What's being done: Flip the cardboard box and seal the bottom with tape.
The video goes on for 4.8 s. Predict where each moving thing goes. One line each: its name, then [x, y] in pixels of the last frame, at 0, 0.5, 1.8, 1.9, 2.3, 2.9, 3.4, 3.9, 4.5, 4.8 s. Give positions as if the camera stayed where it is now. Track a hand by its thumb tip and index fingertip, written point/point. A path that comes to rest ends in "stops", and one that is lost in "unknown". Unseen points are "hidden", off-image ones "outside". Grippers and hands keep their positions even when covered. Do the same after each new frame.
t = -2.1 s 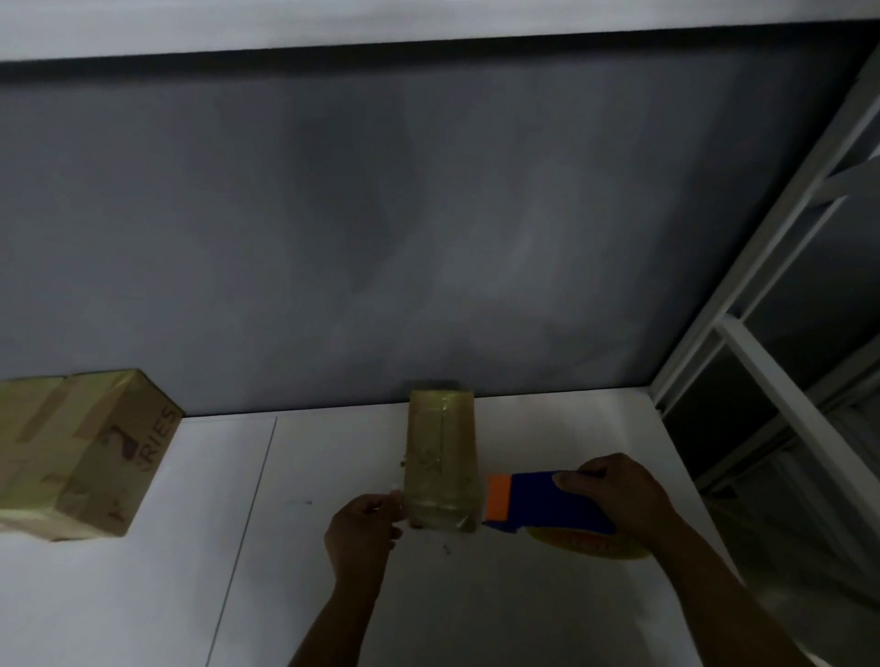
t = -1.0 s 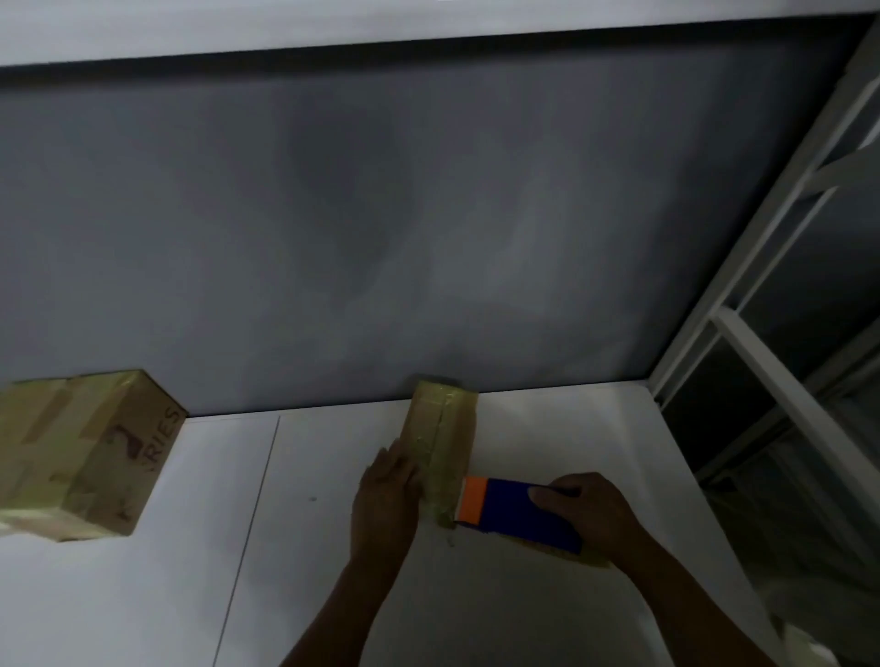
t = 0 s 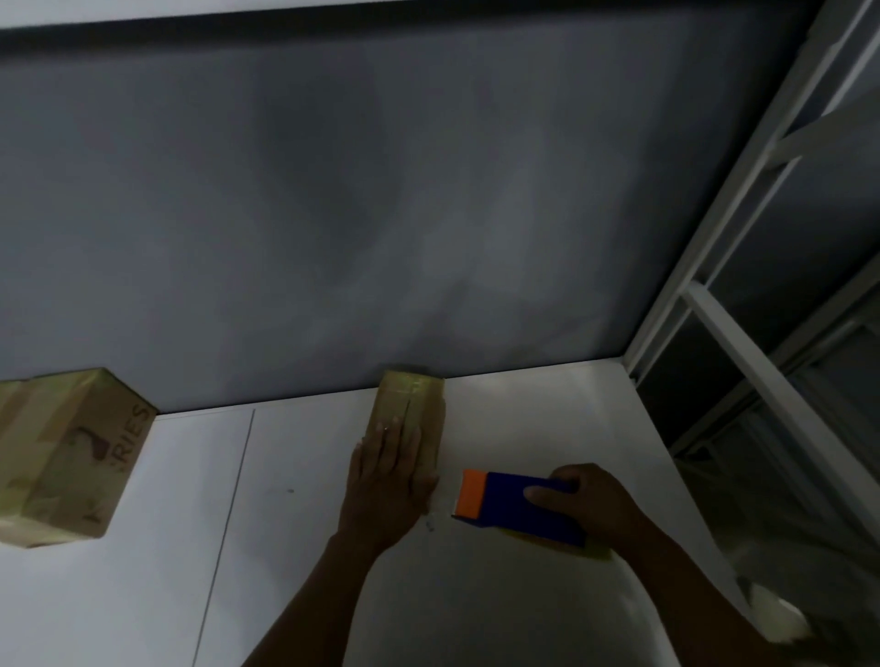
small taped cardboard box: [406, 437] [402, 440] [392, 449] [393, 450] [391, 448] [390, 446] [392, 444] [390, 447] [387, 471] [386, 479]
orange and blue tape dispenser: [529, 510] [516, 503] [540, 476] stops
left hand: [429, 471]/[407, 442] [426, 475]/[405, 448] [374, 490]/[365, 472] [373, 491]/[366, 468] [372, 509]/[367, 474] [375, 506]/[370, 483] [389, 501]/[372, 478] [375, 510]/[373, 499] [358, 469]/[311, 431] [362, 489]/[318, 461]
right hand: [523, 488]/[552, 509] [481, 471]/[514, 483] [426, 496]/[413, 471] [426, 498]/[416, 465] [414, 486]/[424, 449] [424, 478]/[417, 451] [408, 504]/[425, 493] [428, 489]/[437, 474] [437, 485]/[449, 451] [407, 511]/[450, 460]

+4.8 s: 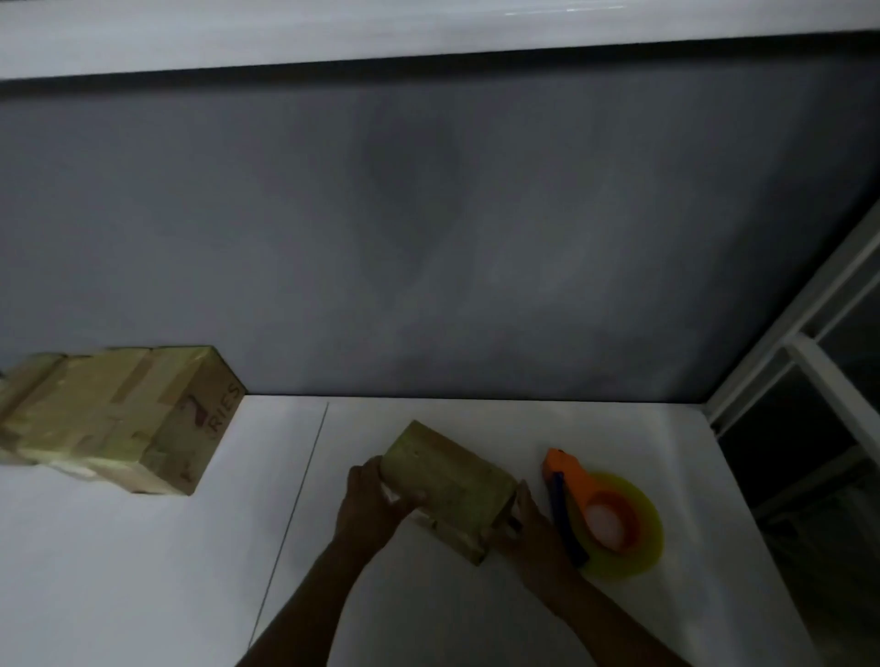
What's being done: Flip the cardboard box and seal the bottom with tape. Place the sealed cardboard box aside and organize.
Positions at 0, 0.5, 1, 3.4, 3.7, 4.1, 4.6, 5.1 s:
small taped cardboard box: [448, 488] [370, 487] [138, 558] hidden outside outside outside outside
left hand: [426, 494]/[386, 460] [322, 526]/[308, 514] [29, 640]/[11, 600] unknown
right hand: [469, 523]/[512, 481] [423, 480]/[417, 463] [171, 568]/[204, 522] unknown

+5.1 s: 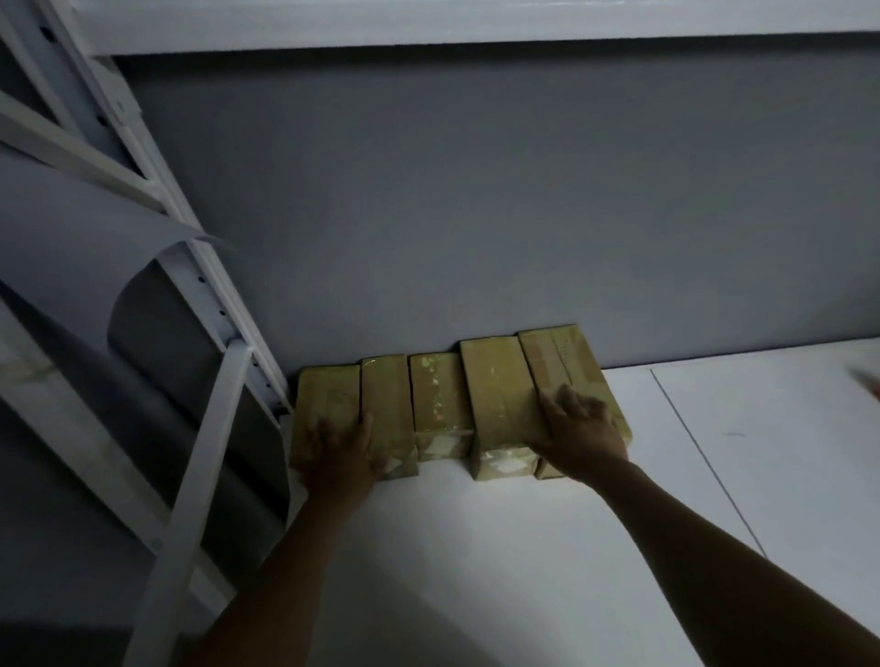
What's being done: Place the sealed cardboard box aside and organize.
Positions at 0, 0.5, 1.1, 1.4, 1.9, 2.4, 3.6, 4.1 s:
orange and blue tape dispenser: [875, 388] [875, 388] [875, 388] [875, 388] [875, 388] outside [656, 405] [630, 410]
left hand: [392, 452]/[366, 409] [486, 431]/[444, 408] [838, 489]/[778, 441] outside/[863, 400] outside outside/[856, 387] [601, 402]/[553, 406] [595, 409]/[558, 392]
right hand: [524, 438]/[543, 388] [592, 467]/[594, 414] outside outside outside outside [661, 411]/[660, 371] [622, 419]/[628, 394]

